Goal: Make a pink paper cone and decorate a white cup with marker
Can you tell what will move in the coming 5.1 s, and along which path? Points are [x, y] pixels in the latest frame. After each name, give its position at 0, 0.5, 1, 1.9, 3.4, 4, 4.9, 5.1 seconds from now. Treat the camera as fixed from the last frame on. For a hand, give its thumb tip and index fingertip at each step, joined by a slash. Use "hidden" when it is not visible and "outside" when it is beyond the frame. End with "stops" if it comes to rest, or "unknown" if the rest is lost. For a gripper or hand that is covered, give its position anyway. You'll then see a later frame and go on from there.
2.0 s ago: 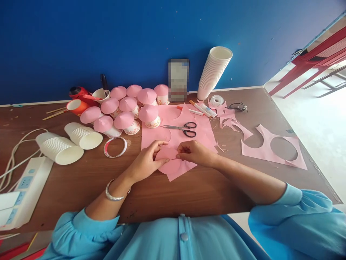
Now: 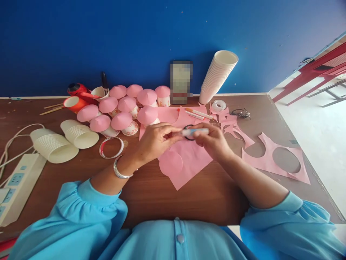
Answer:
white glue stick with blue label: [196, 132] [195, 142] [177, 150] [195, 145] [175, 156] [169, 157] [178, 152] [171, 157]
clear glue stick cap: [184, 133] [188, 147] [174, 150] [170, 140] stops
left hand: [181, 136]/[180, 131] [173, 143]/[176, 137] [178, 153]/[172, 150] [169, 162]/[171, 160] [169, 168]/[171, 165] stops
right hand: [196, 129]/[195, 129] [194, 140]/[191, 143] [190, 149]/[186, 147] [199, 145]/[199, 143] [179, 157]/[178, 156] [172, 159]/[171, 157] [181, 153]/[179, 152] [175, 159]/[173, 158]

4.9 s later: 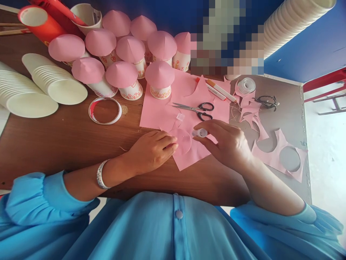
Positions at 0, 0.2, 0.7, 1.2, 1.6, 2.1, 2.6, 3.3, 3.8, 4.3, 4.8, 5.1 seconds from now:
white glue stick with blue label: [200, 133] [188, 138] [201, 136] [193, 136] [195, 138] [218, 124] [188, 139] [237, 109] [214, 113] [208, 119] [204, 130] [191, 138]
clear glue stick cap: [181, 116] [181, 116] [181, 116] [181, 116] [181, 116] [181, 116] [181, 116] [181, 116] [183, 117] [186, 118] [172, 150] hidden
left hand: [173, 148]/[176, 147] [172, 148]/[176, 146] [173, 148]/[175, 148] [173, 148]/[175, 147] [173, 148]/[174, 148] [173, 149]/[176, 147] [172, 148]/[176, 146] [174, 133]/[179, 133] [183, 121]/[185, 116] [189, 124]/[187, 117] [174, 149]/[176, 148] [174, 150]/[175, 147]
right hand: [196, 135]/[194, 133] [186, 140]/[183, 139] [195, 137]/[194, 135] [189, 137]/[188, 137] [194, 139]/[193, 140] [209, 126]/[207, 123] [184, 140]/[184, 139] [240, 113]/[240, 109] [225, 113]/[214, 115] [216, 120]/[208, 115] [199, 132]/[198, 130] [188, 139]/[186, 137]

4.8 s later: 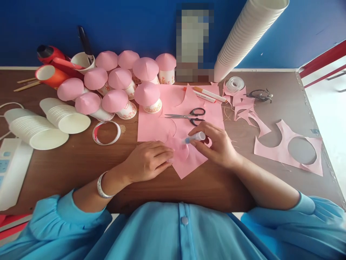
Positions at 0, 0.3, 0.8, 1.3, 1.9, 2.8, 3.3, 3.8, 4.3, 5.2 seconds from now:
white glue stick with blue label: [195, 137] [183, 146] [192, 138] [185, 141] [198, 132] [180, 144] [181, 150] [191, 130] stops
clear glue stick cap: [169, 160] hidden hidden hidden [170, 146] [170, 141] [168, 139] [178, 124] [176, 121] [177, 130]
left hand: [171, 159]/[174, 157] [171, 159]/[173, 156] [171, 159]/[171, 159] [172, 160]/[171, 157] [174, 150]/[174, 144] [183, 148]/[182, 136] [180, 143]/[173, 146] [193, 127]/[181, 132] [188, 124]/[178, 130] [177, 129]/[185, 124]
right hand: [191, 140]/[189, 138] [182, 147]/[181, 146] [190, 137]/[190, 135] [185, 141]/[184, 141] [203, 128]/[197, 126] [189, 142]/[186, 141] [180, 159]/[184, 140] [190, 140]/[196, 129] [192, 135]/[194, 127] [197, 132]/[194, 128]

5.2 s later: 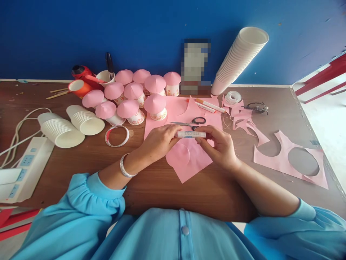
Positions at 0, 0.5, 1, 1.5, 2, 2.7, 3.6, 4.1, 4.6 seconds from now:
pink paper circle shaped into a cone: [179, 155] [179, 155] [179, 155] [179, 155] [179, 155] [179, 152] [179, 142] [181, 143] [183, 143]
white glue stick with blue label: [192, 134] [189, 137] [190, 139] [222, 116] stops
clear glue stick cap: [180, 134] [177, 135] [179, 136] [211, 114] stops
left hand: [180, 134]/[187, 130] [177, 135]/[181, 130] [178, 135]/[179, 133] [169, 136]/[174, 131] [172, 150]/[174, 141] [179, 145]/[173, 145] [179, 135]/[172, 141] [183, 136]/[174, 145] [183, 137]/[174, 145]
right hand: [197, 137]/[195, 133] [196, 141]/[192, 134] [193, 142]/[191, 140] [227, 118]/[226, 116] [194, 152]/[195, 148] [194, 151]/[193, 151] [188, 137]/[193, 146] stops

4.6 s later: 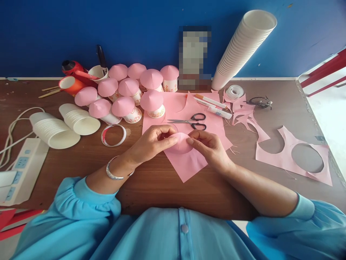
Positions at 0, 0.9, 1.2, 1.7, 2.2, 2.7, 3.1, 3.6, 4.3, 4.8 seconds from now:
left hand: [182, 136]/[173, 145] [185, 135]/[176, 143] [186, 137]/[175, 145] [193, 140]/[192, 136] [194, 147]/[192, 139] [193, 145]/[189, 142] [190, 151]/[180, 148] [191, 145]/[181, 146] [189, 146]/[181, 145] [187, 146]/[188, 139]
right hand: [185, 138]/[192, 147] [185, 136]/[192, 145] [186, 135]/[186, 141] [191, 130]/[195, 138] [192, 132]/[194, 140] [191, 136]/[193, 142] [188, 137]/[192, 144] [188, 136]/[189, 144] [191, 127]/[193, 141] [189, 130]/[192, 140]

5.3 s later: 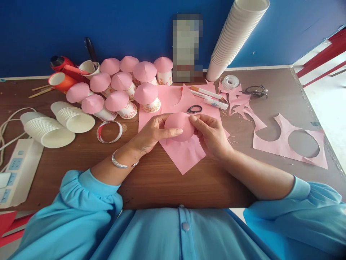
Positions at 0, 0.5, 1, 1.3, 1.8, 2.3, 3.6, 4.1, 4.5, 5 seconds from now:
left hand: [185, 132]/[189, 122] [184, 134]/[188, 126] [183, 134]/[186, 128] [182, 133]/[186, 125] [175, 127]/[182, 123] [172, 124]/[177, 121] [178, 129]/[182, 127] [179, 129]/[183, 127] [172, 125]/[180, 121] [171, 123]/[176, 121]
right hand: [190, 115]/[189, 125] [182, 128]/[184, 132] [187, 119]/[187, 131] [184, 121]/[191, 132] [191, 116]/[191, 129] [189, 121]/[190, 129] [183, 130]/[185, 134] [182, 132]/[180, 135] [189, 122]/[189, 131] [197, 114]/[186, 127]

